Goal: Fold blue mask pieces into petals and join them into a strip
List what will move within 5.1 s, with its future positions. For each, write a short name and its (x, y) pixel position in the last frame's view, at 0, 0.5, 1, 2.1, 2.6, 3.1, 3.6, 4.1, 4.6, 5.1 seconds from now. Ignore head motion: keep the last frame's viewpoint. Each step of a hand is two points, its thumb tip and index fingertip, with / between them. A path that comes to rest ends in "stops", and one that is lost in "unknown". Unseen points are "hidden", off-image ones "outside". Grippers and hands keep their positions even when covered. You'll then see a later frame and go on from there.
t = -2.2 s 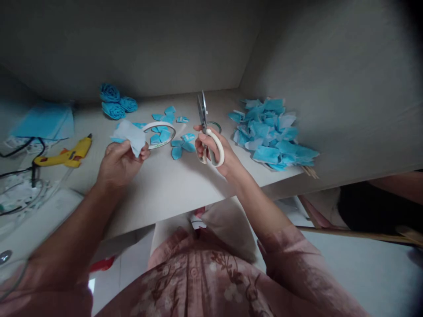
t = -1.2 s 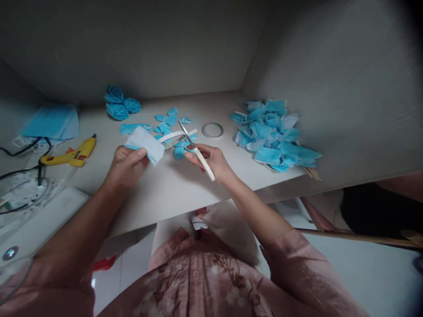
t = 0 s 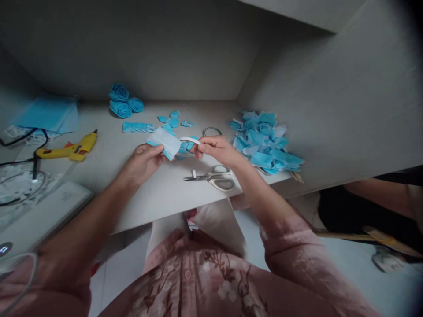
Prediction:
white tape roll: (190, 144) (203, 138) (212, 134) stops
blue and white mask piece: (165, 142) (165, 139) (168, 142) (170, 141) (169, 140) (171, 141) (171, 141) (170, 146) (170, 141) (174, 138)
left hand: (166, 144)/(162, 151) (167, 142)/(163, 148) (171, 146)/(166, 153) (170, 142)/(172, 145) (172, 143)/(171, 145) (174, 144)/(173, 143) (170, 147)/(167, 132) (173, 152)/(170, 135) (176, 149)/(167, 131) (173, 142)/(173, 144)
right hand: (196, 141)/(194, 151) (197, 144)/(189, 132) (175, 152)/(173, 155) (176, 154)/(172, 154) (175, 149)/(176, 150) (175, 147)/(172, 136) (175, 147)/(171, 135) (174, 151)/(168, 142) (175, 148)/(169, 138) (173, 148)/(176, 135)

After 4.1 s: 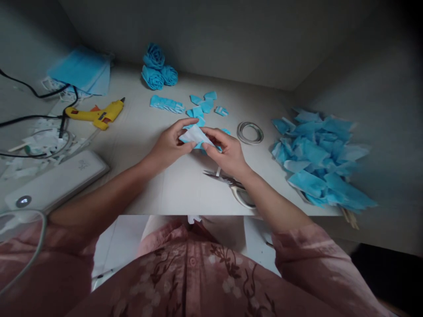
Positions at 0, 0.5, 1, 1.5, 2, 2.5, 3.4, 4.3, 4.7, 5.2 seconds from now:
blue and white mask piece: (196, 137) (198, 131) (204, 128) (205, 144) (206, 150) (201, 151) (201, 142) (200, 144) (204, 138) (206, 137)
left hand: (198, 145)/(199, 122) (203, 143)/(197, 116) (202, 134)/(201, 135) (202, 145)/(192, 157) (203, 150)/(195, 159) (204, 146)/(196, 155) (200, 140)/(194, 149) (204, 138)/(195, 144) (204, 138)/(198, 144) (201, 140)/(197, 145)
right hand: (200, 144)/(195, 131) (202, 142)/(198, 126) (199, 142)/(207, 124) (202, 139)/(198, 135) (200, 141)/(202, 141) (206, 142)/(197, 140) (199, 143)/(196, 126) (198, 144)/(192, 130) (202, 138)/(201, 119) (206, 138)/(205, 114)

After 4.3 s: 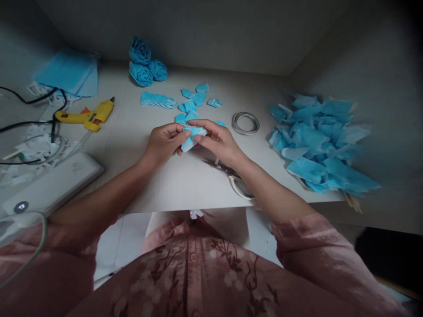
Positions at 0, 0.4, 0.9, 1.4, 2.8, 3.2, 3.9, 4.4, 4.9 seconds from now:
blue and white mask piece: (192, 137) (197, 131) (198, 130) (193, 130) (191, 128) (194, 130) (196, 143) (194, 140) (194, 139)
left hand: (196, 132)/(188, 138) (196, 131)/(190, 138) (193, 133)/(190, 139) (195, 133)/(186, 142) (194, 135)/(187, 143) (197, 139)/(190, 145) (198, 149)/(189, 151) (199, 143)/(190, 146) (200, 141)/(191, 144)
right hand: (189, 138)/(184, 124) (193, 131)/(192, 112) (197, 131)/(195, 107) (201, 128)/(196, 106) (192, 135)/(197, 130) (193, 137)/(190, 116) (189, 140)/(192, 137) (200, 136)/(188, 135) (203, 134)/(188, 136)

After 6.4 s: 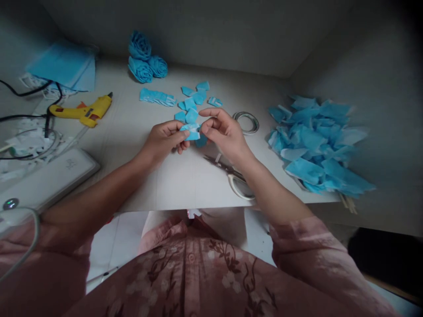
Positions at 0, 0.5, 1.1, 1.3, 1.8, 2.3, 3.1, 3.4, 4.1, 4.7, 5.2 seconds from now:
small white tape piece: (218, 158) (218, 158) (218, 158) (218, 158) (218, 158) (218, 158) (218, 158) (218, 158) (217, 158) (217, 172) (219, 164)
right hand: (198, 126)/(197, 116) (196, 126)/(195, 117) (194, 129)/(193, 121) (195, 129)/(193, 122) (196, 129)/(192, 122) (195, 129)/(191, 124) (227, 108)/(220, 103) (227, 159)/(220, 156) (221, 157)/(219, 159) (218, 164)/(215, 166) (220, 159)/(219, 164)

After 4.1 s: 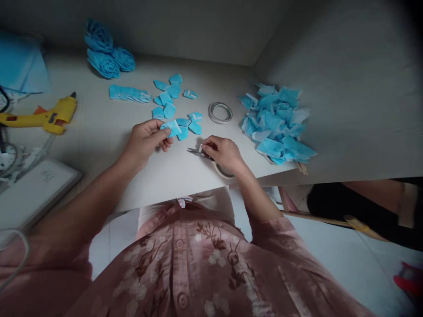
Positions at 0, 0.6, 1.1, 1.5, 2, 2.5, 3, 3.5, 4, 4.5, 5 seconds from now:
blue and white mask piece: (171, 129) (173, 130) (171, 129) (177, 134) (177, 137) (176, 137) (173, 137) (172, 138) (178, 134) (179, 129) (176, 130)
small white tape piece: (200, 148) (202, 161) (203, 154) (191, 134) (179, 131) hidden hidden hidden hidden hidden hidden
left hand: (172, 132)/(168, 134) (173, 133)/(170, 135) (172, 131)/(168, 134) (179, 137)/(173, 140) (181, 140)/(173, 142) (180, 141)/(175, 141) (179, 131)/(175, 139) (176, 131)/(172, 139) (179, 129)/(175, 140) (178, 134)/(172, 140) (176, 132)/(173, 136)
right hand: (204, 147)/(202, 149) (202, 154)/(199, 156) (202, 149)/(202, 154) (197, 128)/(193, 133) (182, 129)/(177, 129) (181, 137)/(177, 140) (178, 139)/(175, 140) (177, 142)/(169, 134) (175, 137)/(172, 119) (180, 134)/(178, 119) (213, 157)/(207, 155)

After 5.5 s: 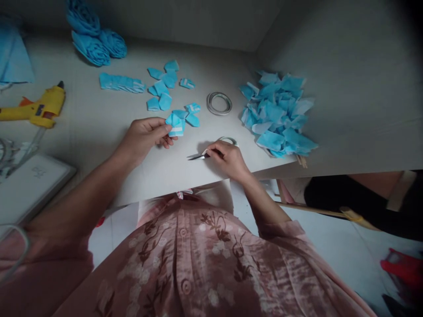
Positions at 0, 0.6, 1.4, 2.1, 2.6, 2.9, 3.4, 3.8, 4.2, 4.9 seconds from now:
blue and white mask piece: (175, 125) (178, 130) (178, 131) (178, 133) (177, 134) (177, 133) (176, 134) (173, 133) (175, 130) (172, 120)
small white tape strip: (206, 156) (200, 133) (182, 126) (180, 130) (178, 135) (178, 134) (178, 133) (174, 135) (177, 128) (174, 118)
left hand: (174, 128)/(173, 134) (179, 133)/(175, 141) (179, 135)/(174, 144) (179, 136)/(176, 143) (179, 134)/(177, 141) (179, 133)/(176, 141) (180, 127)/(175, 140) (178, 132)/(172, 138) (179, 130)/(172, 136) (173, 122)/(167, 129)
right hand: (207, 151)/(205, 154) (200, 130)/(199, 135) (192, 128)/(184, 129) (188, 132)/(180, 131) (184, 133)/(178, 134) (183, 132)/(177, 133) (185, 132)/(178, 132) (180, 137)/(173, 130) (179, 128)/(174, 115) (170, 120)/(163, 106)

